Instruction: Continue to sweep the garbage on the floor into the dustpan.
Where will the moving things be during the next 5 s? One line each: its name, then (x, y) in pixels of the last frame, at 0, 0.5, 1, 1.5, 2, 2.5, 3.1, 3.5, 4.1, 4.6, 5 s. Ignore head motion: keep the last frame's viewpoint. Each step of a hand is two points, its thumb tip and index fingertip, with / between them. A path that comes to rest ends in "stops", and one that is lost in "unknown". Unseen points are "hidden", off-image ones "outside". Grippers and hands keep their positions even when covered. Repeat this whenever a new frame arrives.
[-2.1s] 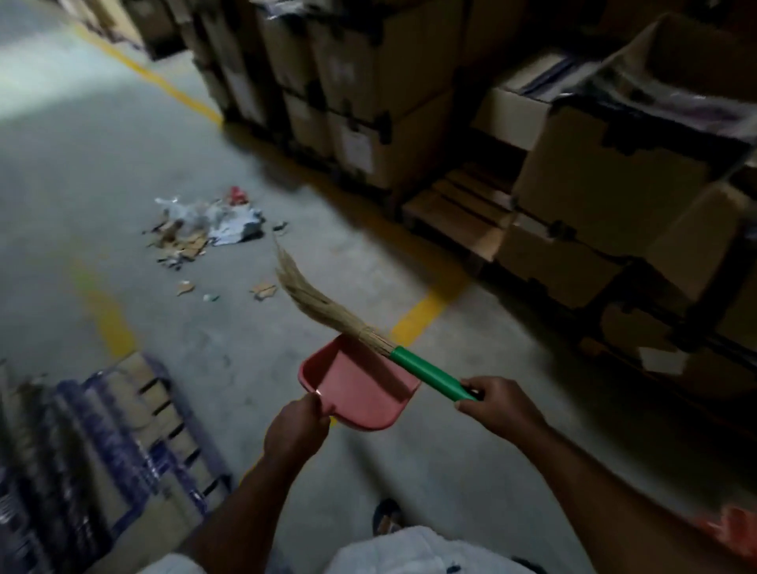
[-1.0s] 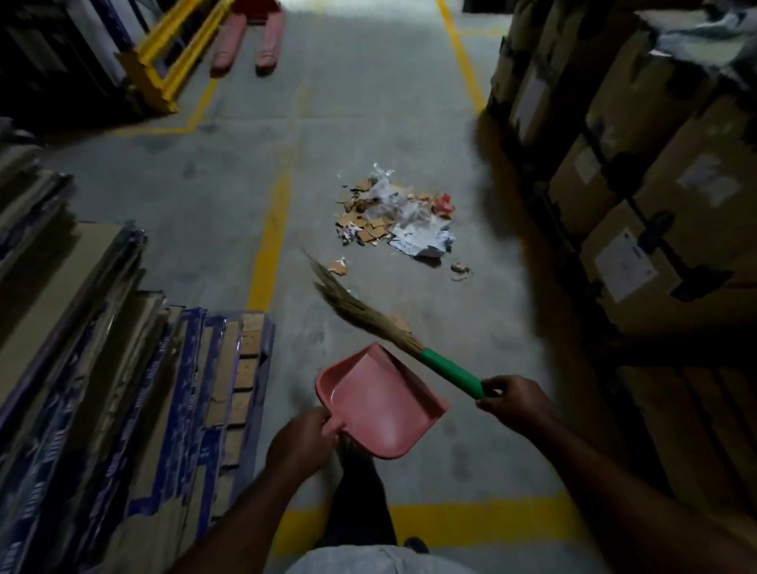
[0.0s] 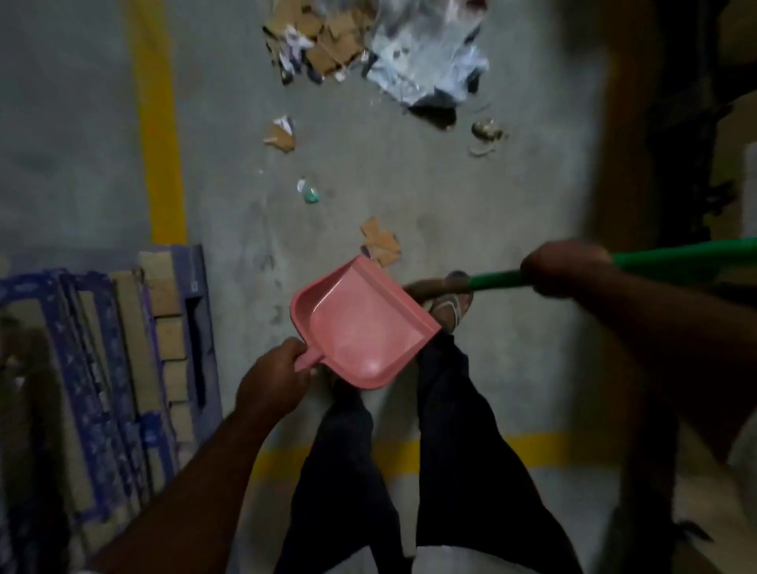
pink dustpan: (362, 324) (378, 226) (287, 161) (245, 146) (286, 193) (290, 211) (301, 164) (306, 155) (307, 155) (269, 176) (257, 170)
straw broom with green handle: (471, 283) (444, 152) (334, 215) (317, 186) (361, 237) (389, 199) (425, 183) (397, 222) (366, 223) (375, 175) (359, 126)
torn flat cardboard scrap: (380, 241) (345, 135) (339, 133) (339, 133) (339, 133) (364, 120) (370, 121) (321, 158) (301, 175) (267, 198) (259, 192)
blue and white printed card: hidden hidden (341, 167) (341, 167) (341, 167) (350, 136) (354, 141) (333, 156) (304, 180) (285, 196) (278, 190)
white paper tag: (284, 124) (284, 124) (284, 124) (308, 111) (322, 112) (346, 106) (355, 106) (305, 145) (280, 163) (244, 193) (235, 188)
small green wrapper: (309, 193) (309, 193) (309, 193) (268, 57) (305, 97) (305, 97) (305, 97) (305, 97) (305, 97) (301, 108) (298, 117)
left hand: (316, 367)/(306, 362) (346, 281)/(336, 277) (242, 216)/(237, 201) (193, 182)/(187, 172) (252, 237)/(244, 226) (263, 252)/(256, 246) (270, 190)/(263, 180) (274, 176)/(268, 166) (272, 177)/(266, 168) (234, 207)/(228, 201) (224, 201)/(216, 195)
right hand: (539, 286)/(529, 280) (516, 166)/(508, 157) (350, 234)/(353, 230) (322, 229)/(338, 229) (390, 287)/(401, 276) (426, 250)/(435, 237) (439, 238)/(450, 219) (424, 275)/(431, 250) (391, 275)/(398, 252) (402, 227)/(412, 211) (398, 166)/(399, 144)

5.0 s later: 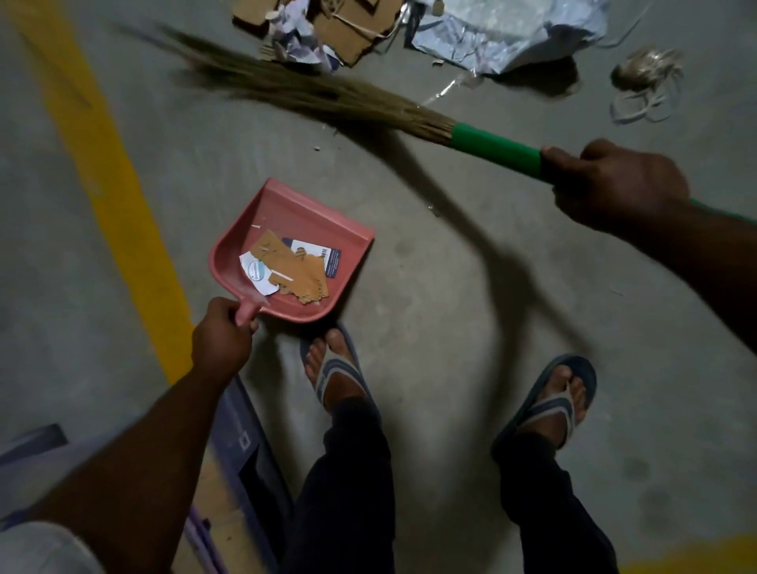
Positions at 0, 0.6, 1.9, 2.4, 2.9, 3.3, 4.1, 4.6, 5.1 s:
pink dustpan: (290, 253) (302, 235) (249, 250) (253, 244) (249, 245) (247, 250) (275, 264) (305, 255) (285, 292)
straw broom with green handle: (455, 135) (509, 224) (360, 133) (353, 45) (414, 182) (406, 113) (463, 229) (438, 257) (398, 171)
torn flat cardboard scrap: (292, 267) (299, 250) (264, 264) (266, 259) (262, 260) (260, 263) (295, 291) (328, 275) (316, 306)
blue and white printed card: (316, 256) (324, 243) (288, 254) (292, 249) (289, 250) (286, 253) (320, 271) (340, 253) (324, 280)
white paper tag: (258, 272) (265, 252) (229, 273) (233, 266) (229, 266) (226, 269) (246, 279) (270, 259) (251, 301)
small green wrapper: (341, 151) (338, 175) (233, 277) (236, 268) (231, 266) (228, 271) (245, 286) (271, 272) (255, 315)
small crumpled white paper: (298, 33) (298, 33) (298, 33) (223, 59) (185, 151) (184, 162) stops
oblong cardboard piece: (251, 9) (251, 9) (251, 9) (257, 45) (264, 89) (268, 106) (269, 249) (296, 249) (265, 292)
small corrugated cardboard scrap: hidden (278, 43) (278, 43) (278, 43) (304, 118) (322, 174) (332, 183) (294, 242) (267, 285)
left hand: (254, 322)/(240, 315) (263, 299)/(250, 290) (218, 319)/(206, 314) (220, 314)/(206, 306) (212, 312)/(201, 304) (214, 316)/(197, 309) (240, 333)/(230, 324) (278, 322)/(267, 315) (265, 379)/(253, 367)
right hand: (555, 190)/(546, 146) (601, 308)/(598, 261) (468, 178)/(448, 142) (482, 107)/(492, 30) (527, 227)/(509, 185) (507, 170)/(502, 126) (552, 312)/(552, 271) (527, 343)/(534, 310) (498, 257)/(500, 216)

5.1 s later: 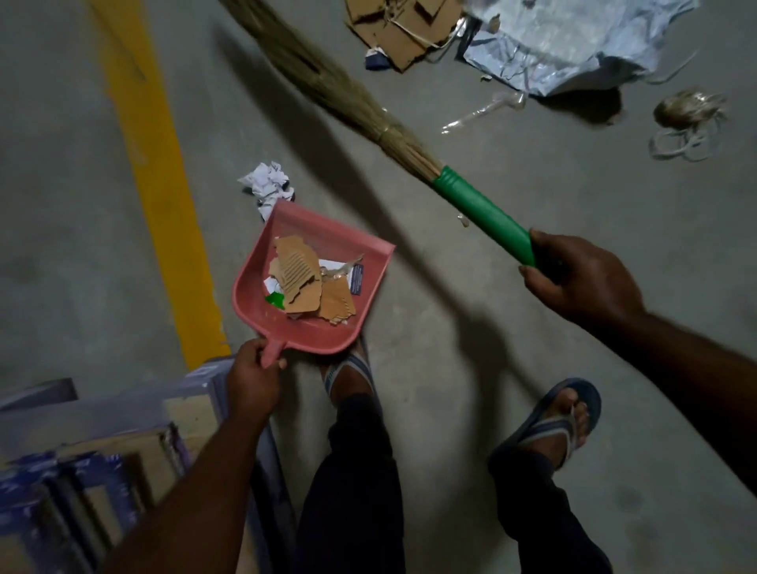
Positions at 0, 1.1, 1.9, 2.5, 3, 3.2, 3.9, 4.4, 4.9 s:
pink dustpan: (311, 281) (269, 262) (316, 237) (337, 217) (353, 158) (438, 38) hidden hidden hidden
straw broom with green handle: (440, 178) (485, 161) (461, 238) (498, 214) (612, 119) hidden hidden hidden hidden
torn flat cardboard scrap: (335, 298) (283, 292) (325, 269) (348, 256) (368, 240) (442, 233) hidden hidden hidden
blue and white printed card: (344, 275) (306, 268) (350, 252) (382, 232) (434, 204) (601, 175) hidden hidden hidden
small green wrapper: (276, 299) (227, 266) (276, 238) (294, 219) (265, 155) (217, 7) hidden hidden hidden
small crumpled white paper: (267, 187) (276, 224) (329, 203) (334, 199) (353, 129) (412, 18) hidden hidden hidden
oblong cardboard piece: (298, 277) (244, 269) (301, 245) (313, 243) (302, 204) (310, 136) hidden hidden hidden
small corrugated cardboard scrap: (295, 271) (252, 259) (301, 235) (310, 232) (306, 184) (320, 126) hidden hidden hidden
left hand: (281, 362)/(271, 348) (227, 326)/(217, 318) (272, 297)/(263, 291) (287, 295)/(289, 285) (251, 297)/(247, 263) (175, 338)/(176, 259) unknown
right hand: (527, 273)/(534, 234) (556, 258)/(575, 222) (540, 320)/(541, 296) (575, 327)/(590, 290) (738, 352)/outside outside unknown

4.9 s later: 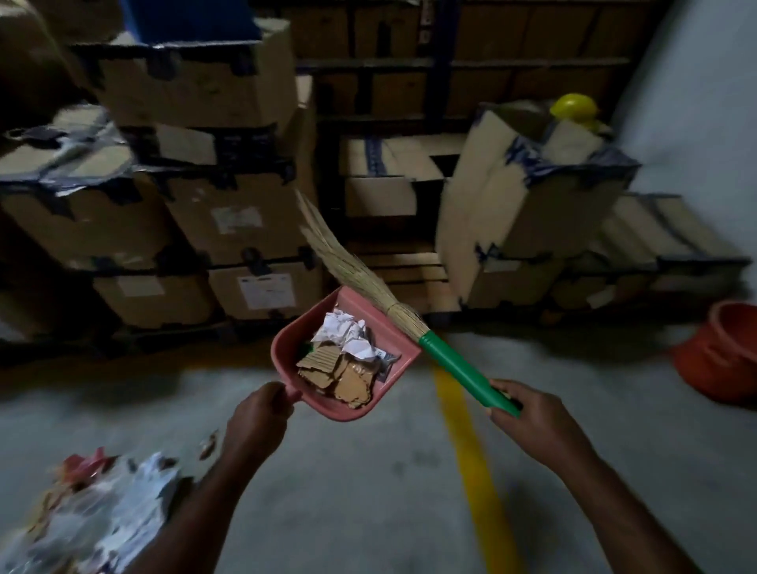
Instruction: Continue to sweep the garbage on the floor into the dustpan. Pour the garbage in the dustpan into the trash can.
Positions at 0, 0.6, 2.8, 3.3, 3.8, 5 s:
pink dustpan: (343, 354) (560, 352) hidden outside outside outside
straw broom with green handle: (426, 338) (649, 376) hidden outside outside outside
torn flat cardboard scrap: (354, 383) (557, 382) hidden hidden hidden hidden
blue and white printed card: (383, 365) (596, 380) hidden hidden hidden hidden
small crumpled white paper: (344, 334) (569, 337) hidden hidden hidden hidden
oblong cardboard piece: (319, 366) (538, 350) hidden hidden hidden hidden
small corrugated cardboard scrap: (319, 359) (539, 345) hidden hidden hidden hidden
left hand: (291, 405)/(294, 403) (503, 366)/(508, 357) unknown
right hand: (490, 414)/(489, 384) (698, 482)/(708, 462) unknown

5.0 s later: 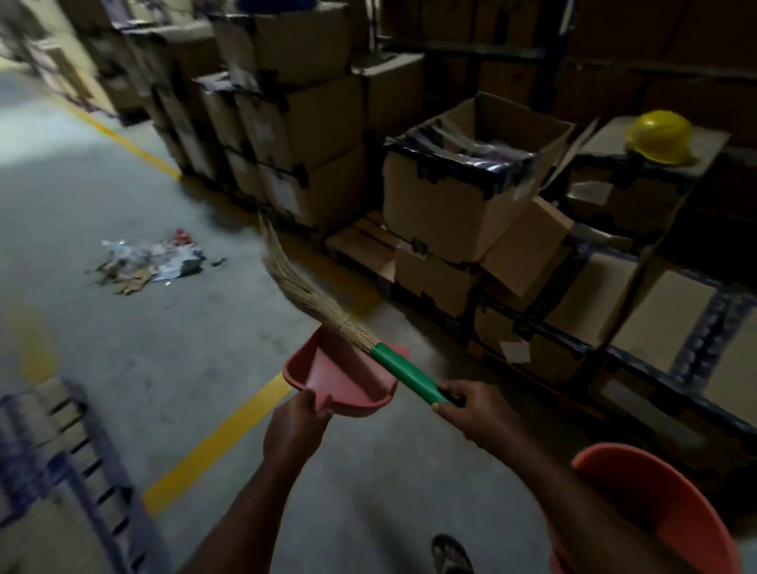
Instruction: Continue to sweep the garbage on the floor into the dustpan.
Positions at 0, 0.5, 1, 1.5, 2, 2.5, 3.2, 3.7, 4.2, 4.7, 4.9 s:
pink dustpan: (343, 370) (296, 320) (199, 290) (175, 243) (159, 199) (129, 187) (137, 214) (153, 269) (156, 275) (160, 264) (158, 256)
straw broom with green handle: (376, 349) (307, 303) (219, 255) (190, 218) (160, 182) (136, 174) (125, 207) (139, 267) (169, 265) (177, 246) (172, 238)
left hand: (332, 408)/(320, 406) (293, 356)/(277, 351) (195, 326)/(180, 323) (162, 273)/(152, 269) (150, 219)/(140, 219) (120, 202)/(115, 203) (129, 219)/(128, 225) (147, 273)/(145, 279) (146, 280)/(145, 284) (149, 267)/(149, 273) (146, 260)/(145, 264)
right hand: (437, 403)/(436, 380) (369, 320)/(362, 308) (281, 277)/(277, 261) (235, 239)/(235, 228) (204, 193)/(202, 187) (168, 179)/(168, 176) (149, 201)/(151, 204) (156, 261)/(160, 264) (191, 250)/(193, 252) (197, 239)/(199, 239) (195, 230)/(196, 230)

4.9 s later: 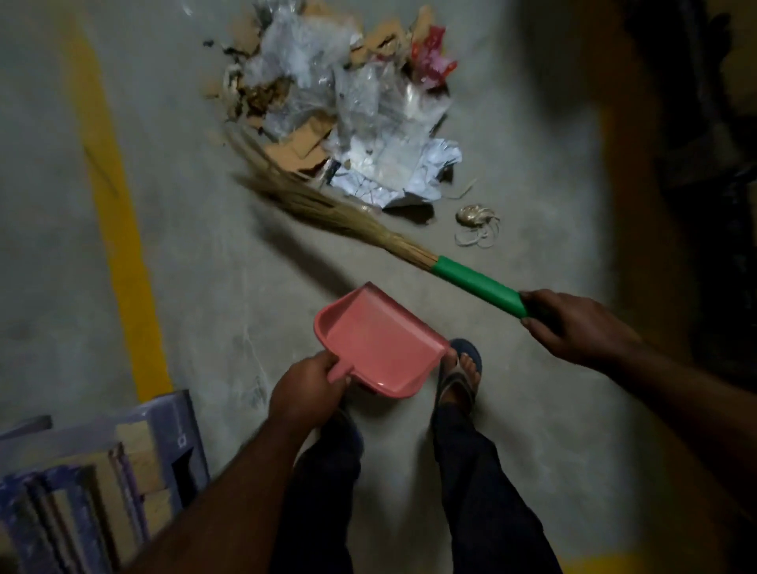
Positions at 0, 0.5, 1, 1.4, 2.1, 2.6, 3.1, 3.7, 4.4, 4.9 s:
pink dustpan: (378, 341) (393, 284) (381, 257) (383, 255) (385, 261) (397, 272) (385, 277) (347, 277) (333, 284) (336, 270)
straw broom with green handle: (436, 265) (548, 259) (475, 332) (509, 268) (438, 346) (479, 335) (506, 320) (463, 240) (456, 273) (421, 309)
tangled wad of string: (475, 220) (475, 220) (423, 224) (410, 227) (376, 261) (377, 276) (367, 283) (331, 288) (319, 292) (325, 271)
large crumpled pale blue packet: (400, 176) (400, 176) (400, 176) (400, 176) (400, 176) (400, 176) (400, 176) (400, 176) (389, 244) (355, 251)
clear printed plastic bag: (388, 128) (388, 128) (388, 128) (388, 128) (388, 128) (388, 128) (388, 128) (388, 128) (365, 190) (332, 206)
left hand: (347, 372)/(340, 366) (357, 301)/(348, 293) (343, 279)/(336, 266) (343, 280)/(336, 263) (344, 283)/(340, 269) (347, 298)/(341, 289) (335, 313)/(329, 303) (309, 317)/(301, 311) (298, 320)/(289, 311) (305, 301)/(298, 295)
right hand: (525, 323)/(521, 295) (547, 346)/(569, 336) (484, 417)/(502, 401) (503, 335)/(520, 329) (433, 427)/(451, 415) (463, 415)/(483, 406) (483, 402)/(504, 394) (502, 296)/(510, 284) (485, 337)/(494, 322) (453, 383)/(462, 361)

